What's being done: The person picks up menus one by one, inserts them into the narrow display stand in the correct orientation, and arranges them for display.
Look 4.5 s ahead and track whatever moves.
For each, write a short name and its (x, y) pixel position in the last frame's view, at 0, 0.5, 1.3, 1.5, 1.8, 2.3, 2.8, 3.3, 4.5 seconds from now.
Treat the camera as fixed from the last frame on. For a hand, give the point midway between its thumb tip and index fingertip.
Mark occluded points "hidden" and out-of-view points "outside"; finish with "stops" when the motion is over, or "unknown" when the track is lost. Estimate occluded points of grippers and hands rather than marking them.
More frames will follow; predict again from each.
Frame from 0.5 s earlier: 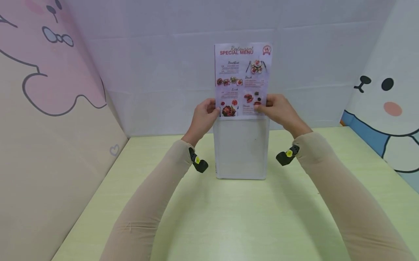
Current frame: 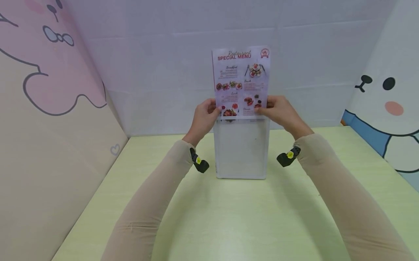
right hand: (255, 108) (253, 99) (253, 100) (253, 100) (254, 99) (255, 98) (256, 92) (255, 92) (255, 95)

